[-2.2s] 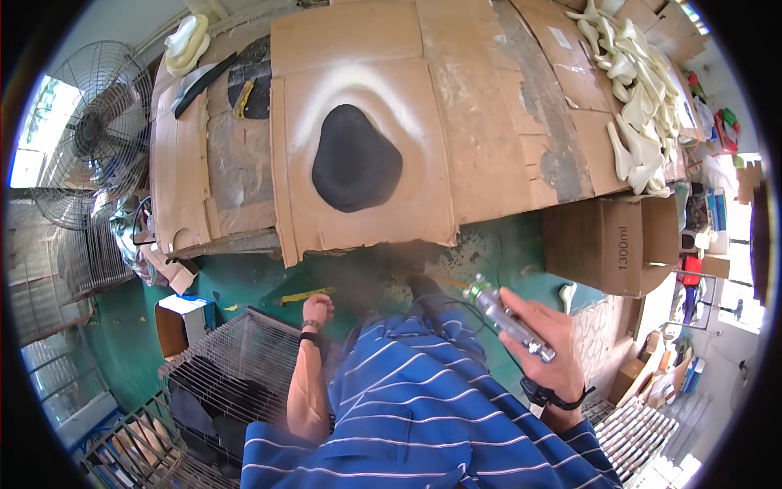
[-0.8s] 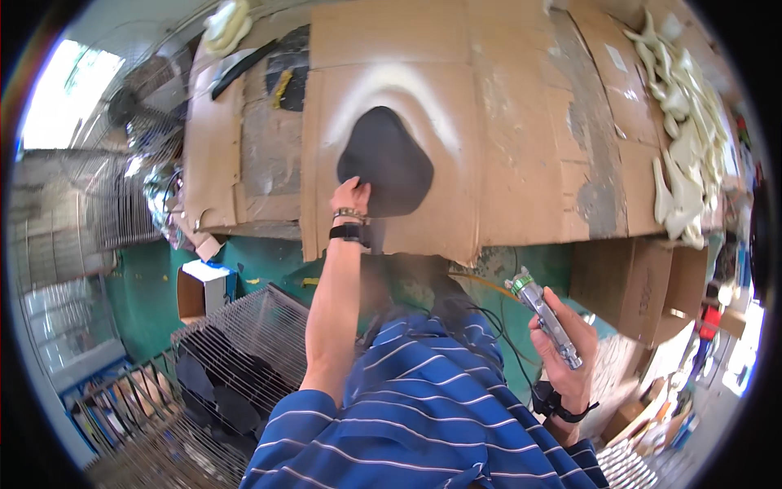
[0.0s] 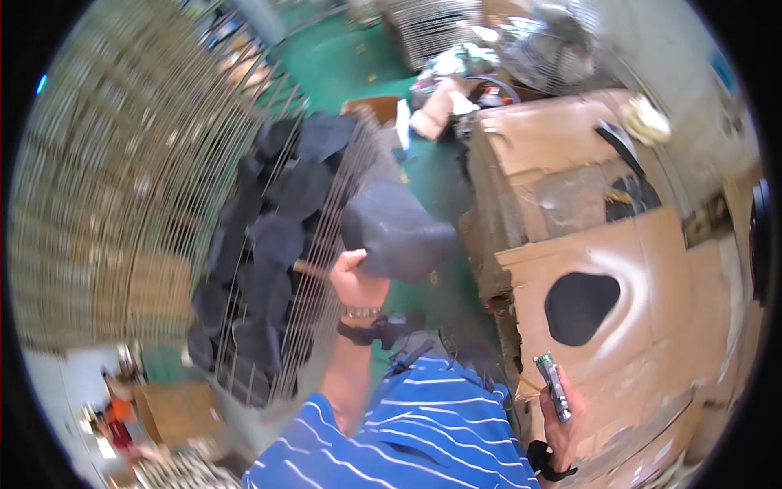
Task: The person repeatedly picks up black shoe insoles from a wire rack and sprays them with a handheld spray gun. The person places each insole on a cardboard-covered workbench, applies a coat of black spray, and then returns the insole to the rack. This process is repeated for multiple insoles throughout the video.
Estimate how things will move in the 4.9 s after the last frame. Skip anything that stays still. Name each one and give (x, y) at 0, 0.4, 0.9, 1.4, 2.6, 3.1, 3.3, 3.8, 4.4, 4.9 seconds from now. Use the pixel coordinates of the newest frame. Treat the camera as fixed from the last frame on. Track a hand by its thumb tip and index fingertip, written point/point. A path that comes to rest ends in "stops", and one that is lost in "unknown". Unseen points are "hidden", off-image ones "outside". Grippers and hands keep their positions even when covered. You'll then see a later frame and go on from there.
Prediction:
silver spray gun with green collar: (553, 386) (487, 345) (415, 332) (413, 331) (420, 335) (453, 346) (462, 354) (506, 377) (547, 470) (556, 440)
black saddle-shaped piece: (395, 230) (196, 306) (237, 384) (230, 376) (237, 376) stops
left hand: (358, 253)/(373, 230) (206, 332)/(202, 317) (256, 390)/(249, 405) (252, 371)/(236, 377) (82, 233)/(73, 221) (94, 207)/(82, 201) (168, 252)/(152, 235) (373, 304)/(372, 286) (411, 298)/(414, 295) (444, 273)/(446, 269)
right hand: (547, 397)/(560, 369) (480, 361)/(481, 331) (414, 347)/(412, 316) (411, 345)/(410, 316) (413, 343)/(413, 317) (448, 360)/(452, 330) (458, 367)/(465, 340) (501, 388)/(513, 363) (531, 470)/(568, 464) (539, 440)/(579, 435)

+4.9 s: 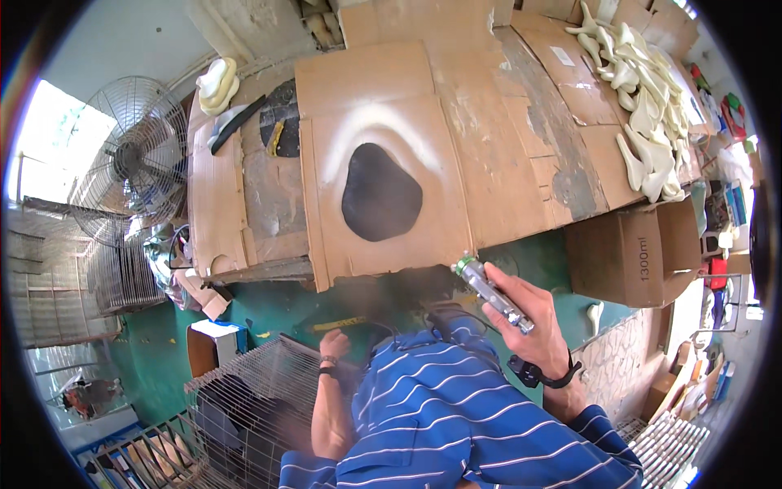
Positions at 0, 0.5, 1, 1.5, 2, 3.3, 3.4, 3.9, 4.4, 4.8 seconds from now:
silver spray gun with green collar: (492, 293) (505, 322) (509, 303) (542, 307) (545, 298) (423, 287) (392, 305) (312, 374) (293, 392) (307, 390)
black saddle-shaped piece: (380, 194) (380, 194) (380, 194) (380, 195) (380, 196) (212, 385) (209, 410) (175, 456) (218, 453) (216, 456)
left hand: (342, 334)/(340, 329) (348, 347)/(346, 342) (348, 327)/(346, 322) (349, 230)/(342, 227) (354, 230)/(345, 224) (224, 408)/(205, 389) (220, 433)/(204, 418) (179, 476)/(175, 473) (232, 471)/(238, 475) (233, 472)/(230, 473)
right hand: (489, 310)/(490, 264) (503, 339)/(499, 294) (509, 317)/(509, 275) (535, 327)/(538, 284) (539, 315)/(542, 273) (431, 302)/(416, 284) (403, 321)/(381, 300) (314, 384)/(305, 363) (295, 401)/(287, 382) (313, 398)/(296, 379)

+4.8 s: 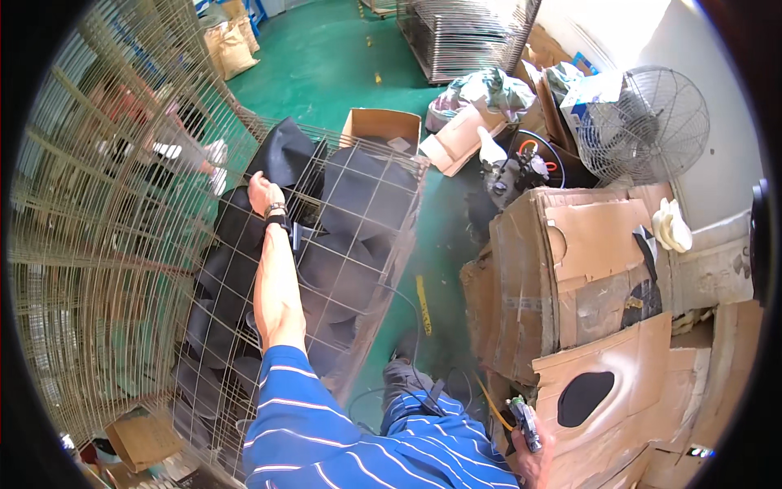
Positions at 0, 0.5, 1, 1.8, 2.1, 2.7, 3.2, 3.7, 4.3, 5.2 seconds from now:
silver spray gun with green collar: (524, 423) (551, 455) outside outside outside (591, 474) outside outside outside outside
black saddle-shaped piece: (584, 397) (584, 397) (584, 397) (584, 397) (584, 397) (584, 397) (584, 397) (584, 397) (584, 397) (616, 395)
left hand: (263, 181)/(259, 174) (357, 184)/(351, 166) (483, 342)/(489, 334) (421, 350)/(419, 345) (449, 353)/(448, 348) (440, 394)/(438, 385) (420, 404)/(420, 398) (432, 383)/(432, 377) (543, 377)/(546, 369) (624, 365)/(625, 364)
right hand: (518, 431)/(528, 407) (540, 462)/(564, 443) outside outside outside (579, 485)/(582, 477) outside/(588, 488) outside outside outside

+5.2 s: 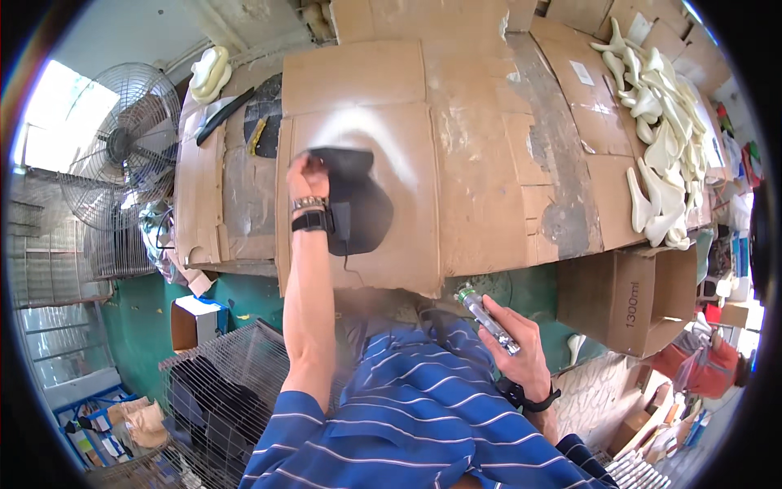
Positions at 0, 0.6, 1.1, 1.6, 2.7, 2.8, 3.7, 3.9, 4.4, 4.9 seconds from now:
silver spray gun with green collar: (487, 319) (463, 307) (356, 343) (311, 383) (336, 383) (343, 383) (456, 333) (467, 346) (445, 351) (457, 357)
black saddle-shaped piece: (340, 169) (209, 304) (211, 476) (195, 487) (214, 458) stops
left hand: (305, 158)/(302, 158) (217, 342)/(214, 341) outside/(210, 488) outside (210, 451)/(203, 455) (205, 448)/(197, 451) (322, 375)/(321, 370) (330, 381)/(330, 378) (302, 332)/(301, 326) (319, 322)/(319, 315)
right hand: (482, 336)/(488, 296) (470, 323)/(452, 295) (367, 353)/(341, 335) (319, 392)/(298, 375) (349, 393)/(324, 373) (355, 394)/(330, 370) (451, 346)/(453, 305) (464, 363)/(465, 323) (437, 365)/(441, 326) (449, 371)/(457, 332)

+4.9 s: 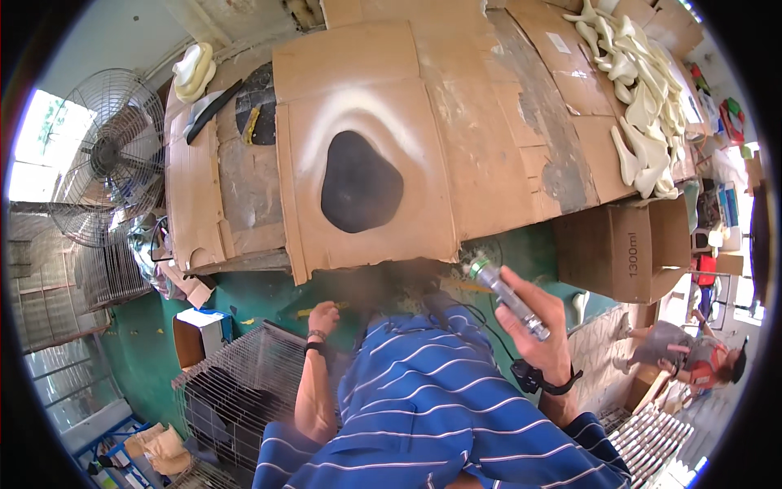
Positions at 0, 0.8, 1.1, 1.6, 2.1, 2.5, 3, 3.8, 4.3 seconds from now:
silver spray gun with green collar: (508, 297) (545, 306) (550, 292) (523, 274) (478, 278) (362, 359) (323, 379) (365, 340) (498, 301)
black saddle-shaped piece: (360, 183) (360, 183) (361, 184) (342, 154) (222, 363) (239, 488) outside outside hidden
left hand: (335, 310)/(332, 303) (340, 219)/(329, 216) (333, 217)/(326, 213) (295, 161)/(296, 154) (234, 396)/(211, 369) outside outside (271, 488)/outside (273, 352)/(267, 343)
right hand: (501, 315)/(506, 271) (541, 324)/(544, 280) (543, 312)/(547, 270) (523, 293)/(522, 249) (486, 287)/(463, 264) (371, 371)/(343, 353) (335, 386)/(312, 376) (379, 352)/(351, 334) (494, 317)/(492, 278)

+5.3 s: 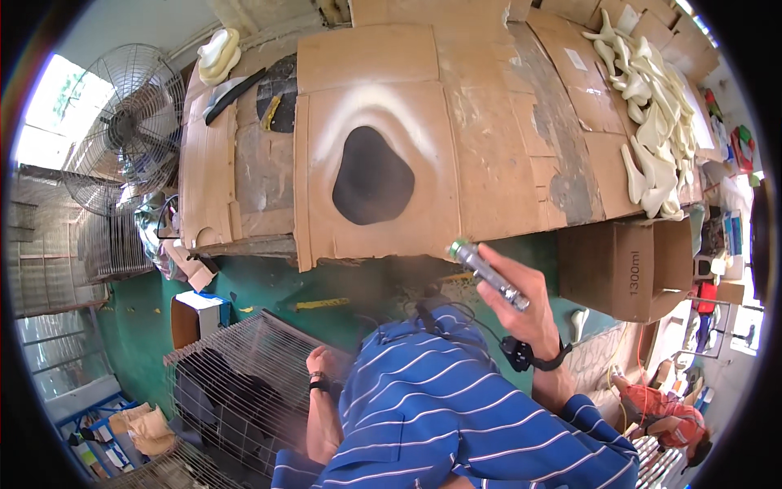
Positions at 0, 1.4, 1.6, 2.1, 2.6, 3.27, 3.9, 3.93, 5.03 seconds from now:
silver spray gun with green collar: (489, 275) (540, 279) (529, 271) (469, 305) (460, 350) outside outside outside (624, 463)
left hand: (326, 349)/(323, 345) (342, 316)/(339, 310) (341, 296)/(340, 289) (358, 194)/(359, 185) (419, 263)/(422, 256) (503, 429)/(532, 418) (563, 360)/(576, 358) (576, 383)/(588, 382) (606, 473)/(607, 482)
right hand: (484, 290)/(485, 250) (534, 293)/(537, 255) (524, 285)/(523, 246) (466, 340)/(485, 278) (440, 365)/(483, 341) outside outside outside (610, 460)/(617, 463)

